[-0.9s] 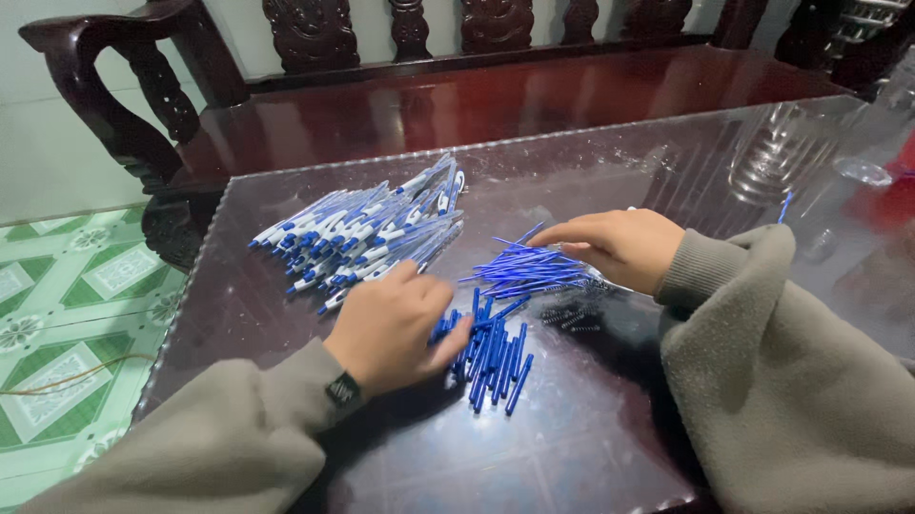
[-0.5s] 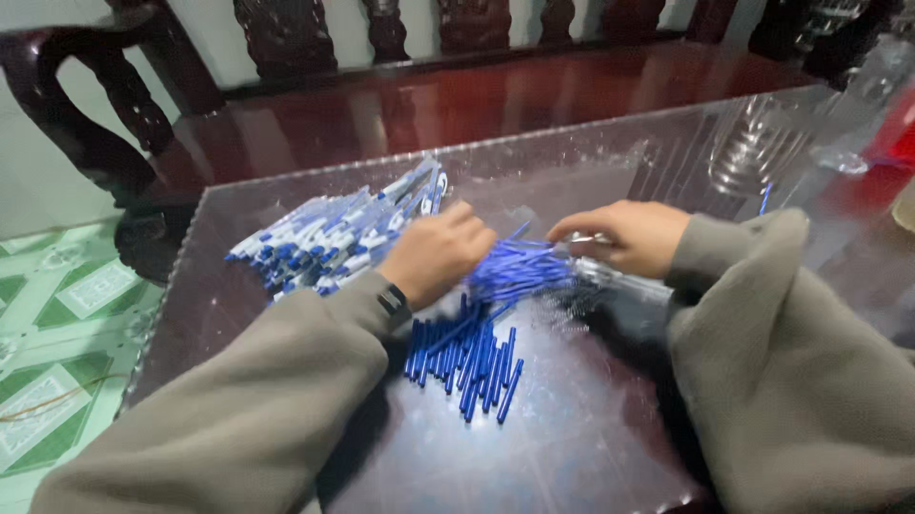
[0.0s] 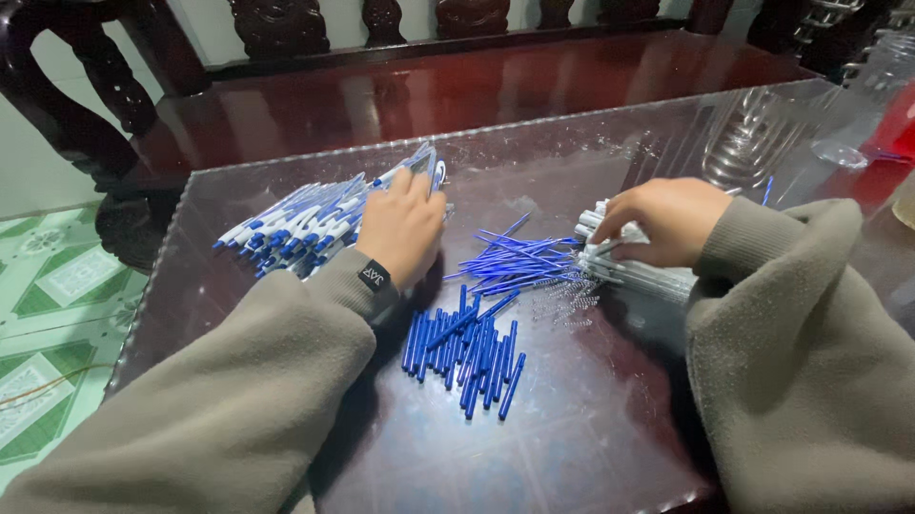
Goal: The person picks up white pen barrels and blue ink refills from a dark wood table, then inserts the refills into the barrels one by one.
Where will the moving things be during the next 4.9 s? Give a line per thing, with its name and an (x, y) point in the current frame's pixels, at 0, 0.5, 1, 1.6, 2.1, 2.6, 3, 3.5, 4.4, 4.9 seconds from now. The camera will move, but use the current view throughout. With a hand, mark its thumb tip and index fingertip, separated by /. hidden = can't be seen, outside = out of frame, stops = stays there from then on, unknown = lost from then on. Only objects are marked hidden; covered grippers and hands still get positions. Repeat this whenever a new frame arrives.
white pen barrel: (603, 247) (608, 216) hidden hidden hidden hidden hidden hidden hidden hidden
blue and white pen: hidden (426, 216) (480, 301) (509, 243) (484, 248) hidden hidden hidden hidden hidden
white pen barrel: hidden hidden hidden hidden hidden hidden (585, 223) (625, 237) hidden hidden
blue and white pen: hidden hidden hidden hidden hidden hidden hidden (446, 217) (480, 233) (506, 245)
left hand: (441, 218)/(432, 214) (428, 233)/(414, 220) (524, 210)/(517, 249) (497, 249)/(480, 255) (473, 247)/(456, 293) (455, 317)/(401, 326) (488, 229)/(487, 235) (443, 236)/(434, 239) (472, 236)/(479, 269) (475, 240)/(462, 274)
right hand: (614, 254)/(601, 246) (613, 219)/(604, 205) (486, 298)/(468, 294) (530, 244)/(538, 241) (538, 238)/(509, 237) (573, 209)/(542, 207) (567, 226)/(545, 223) (616, 249)/(606, 237) (531, 248)/(514, 183) (532, 248)/(514, 241)

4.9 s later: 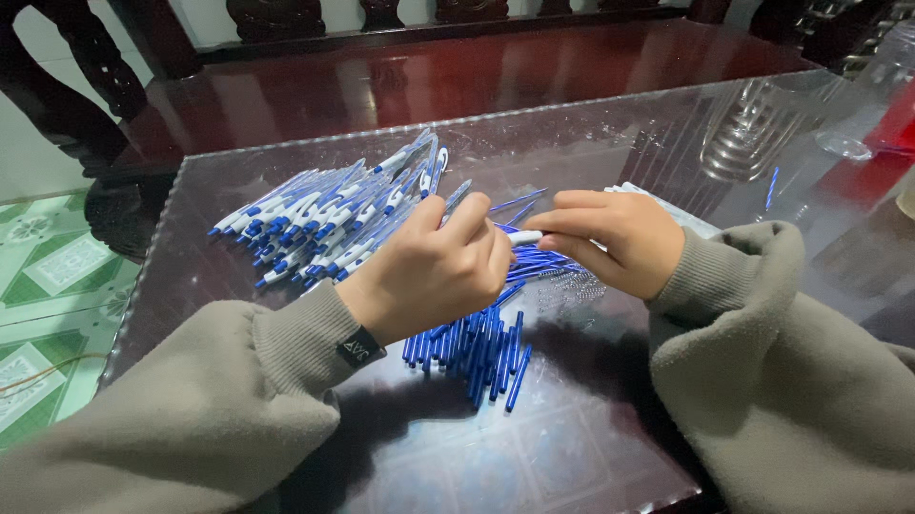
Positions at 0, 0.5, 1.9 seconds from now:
left hand: (486, 233)/(471, 269) (454, 251)/(419, 270) (434, 224)/(429, 225)
right hand: (543, 242)/(524, 234) (555, 228)/(518, 223) (637, 232)/(619, 219)

